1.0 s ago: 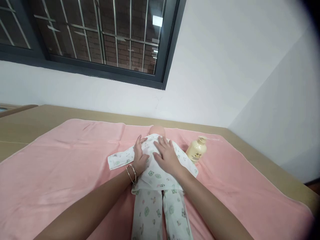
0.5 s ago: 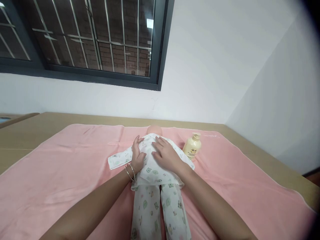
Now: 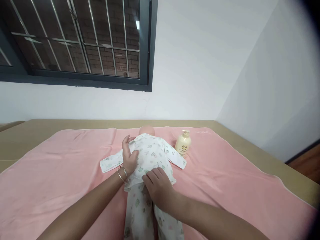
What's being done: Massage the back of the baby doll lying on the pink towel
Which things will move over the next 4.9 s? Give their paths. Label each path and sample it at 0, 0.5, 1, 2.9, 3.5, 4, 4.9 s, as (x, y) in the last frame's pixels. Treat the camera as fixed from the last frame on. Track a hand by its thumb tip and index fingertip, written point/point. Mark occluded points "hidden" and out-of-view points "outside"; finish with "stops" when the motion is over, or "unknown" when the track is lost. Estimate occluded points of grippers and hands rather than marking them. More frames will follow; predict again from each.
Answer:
left hand: (137, 151)/(129, 136) (144, 140)/(138, 126) (164, 130)/(162, 136) unknown
right hand: (150, 181)/(147, 184) (142, 182)/(148, 187) (178, 139)/(175, 143) (103, 237)/(102, 170) outside/(89, 208) (176, 182)/(177, 129) (147, 148)/(147, 140)

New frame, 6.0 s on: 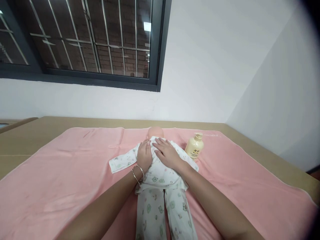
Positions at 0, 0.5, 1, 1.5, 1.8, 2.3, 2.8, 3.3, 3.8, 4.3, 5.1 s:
left hand: (148, 143)/(152, 140) (153, 145)/(155, 141) (155, 147)/(152, 141) (155, 147)/(156, 143) (156, 147)/(152, 140) (156, 148)/(154, 142) (156, 149)/(154, 145) (157, 148)/(156, 144) (156, 149)/(152, 140) (157, 149)/(153, 140) (158, 151)/(153, 141)
right hand: (156, 150)/(153, 143) (161, 145)/(158, 142) (160, 146)/(162, 140) (161, 147)/(162, 141) (161, 146)/(163, 141) (161, 147)/(161, 142) (161, 148)/(161, 149) (162, 148)/(160, 141) (161, 147)/(164, 139) (161, 147)/(163, 139) (161, 148)/(165, 140)

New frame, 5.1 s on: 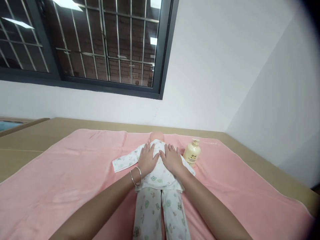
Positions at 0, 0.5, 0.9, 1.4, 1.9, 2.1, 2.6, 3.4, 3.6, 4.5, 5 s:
left hand: (158, 154)/(154, 145) (157, 153)/(150, 144) (157, 155)/(156, 146) (156, 156)/(158, 150) (156, 156)/(156, 154) (155, 156)/(154, 149) (157, 158)/(161, 155) (156, 156)/(152, 146) (156, 156)/(152, 145) (158, 155)/(152, 144) (157, 156)/(154, 146)
right hand: (161, 152)/(165, 145) (161, 149)/(164, 143) (162, 152)/(161, 148) (162, 157)/(161, 152) (160, 158)/(163, 150) (161, 154)/(161, 149) (161, 159)/(157, 157) (161, 151)/(164, 145) (161, 152)/(164, 147) (161, 149)/(164, 143) (161, 151)/(160, 147)

